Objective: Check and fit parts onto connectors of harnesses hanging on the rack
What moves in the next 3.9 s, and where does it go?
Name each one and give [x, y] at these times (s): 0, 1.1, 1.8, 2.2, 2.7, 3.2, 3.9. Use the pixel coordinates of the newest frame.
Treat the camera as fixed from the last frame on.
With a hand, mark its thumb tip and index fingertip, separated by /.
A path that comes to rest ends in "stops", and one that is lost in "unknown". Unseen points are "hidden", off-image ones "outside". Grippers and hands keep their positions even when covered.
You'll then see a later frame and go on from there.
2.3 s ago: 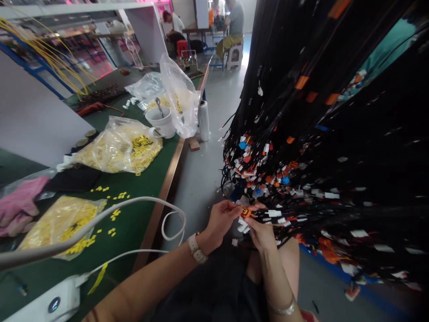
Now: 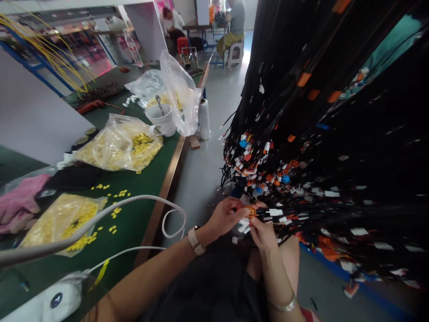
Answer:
left hand: [247, 208]/[248, 211] [235, 192]/[242, 197] [252, 224]/[246, 213] [248, 222]/[247, 202] [252, 224]/[246, 201] [245, 222]/[249, 206] [243, 220]/[258, 216]
right hand: [250, 217]/[258, 206] [260, 203]/[250, 201] [258, 203]/[254, 199] [262, 203]/[254, 198] [259, 206]/[254, 201] [257, 206]/[254, 198] [255, 204]/[250, 202]

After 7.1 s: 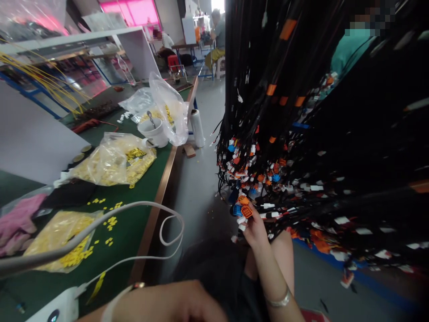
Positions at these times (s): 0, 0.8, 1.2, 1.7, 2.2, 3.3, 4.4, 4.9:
left hand: outside [243, 215]/[241, 209] [240, 213]/[240, 213] [237, 212]/[240, 213] [237, 213]/[240, 215] [234, 209]/[237, 209] [239, 219]/[240, 219] [238, 214]/[238, 219]

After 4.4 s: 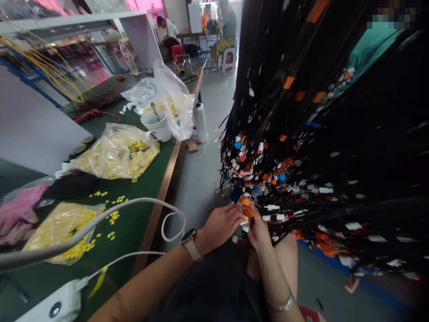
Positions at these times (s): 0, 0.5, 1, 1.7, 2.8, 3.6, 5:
black wire harness bundle with orange and blue connectors: [257, 212] [258, 212] [257, 212] [257, 212] [261, 214] [265, 216] [266, 219]
left hand: [245, 219]/[246, 220] [244, 214]/[243, 219] [247, 214]/[242, 220] [247, 213]/[237, 217] [252, 217]/[241, 212] [234, 201]/[233, 204] [249, 222]/[250, 220]
right hand: [251, 204]/[247, 203] [253, 204]/[249, 202] [253, 204]/[250, 201] [251, 206]/[250, 197] [256, 208]/[251, 203] [260, 208]/[253, 203] [260, 213]/[257, 207]

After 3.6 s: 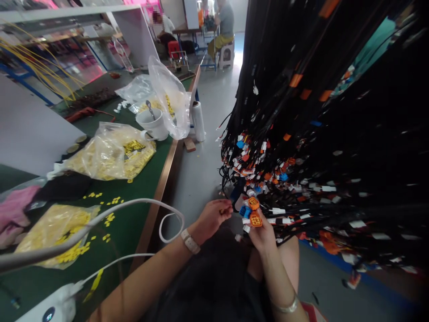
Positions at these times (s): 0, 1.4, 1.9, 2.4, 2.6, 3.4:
left hand: [231, 201]/[230, 203] [246, 222]/[247, 219] [249, 225]/[244, 222] [248, 223]/[245, 216] [249, 228]/[248, 214] [251, 237]/[246, 232]
right hand: [257, 208]/[251, 203] [257, 212]/[255, 206] [256, 213]/[253, 205] [256, 216]/[255, 208] [256, 217]/[253, 211] [252, 210]/[249, 210]

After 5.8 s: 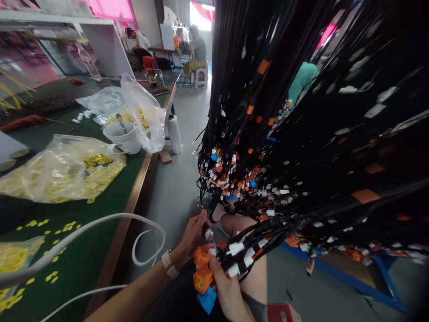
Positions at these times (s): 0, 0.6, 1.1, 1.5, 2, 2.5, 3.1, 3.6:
black wire harness bundle with orange and blue connectors: hidden hidden [365, 273] outside outside hidden hidden hidden
left hand: [206, 210]/[210, 228] [225, 240]/[219, 246] [252, 260]/[250, 259] [404, 304]/[379, 289] unknown

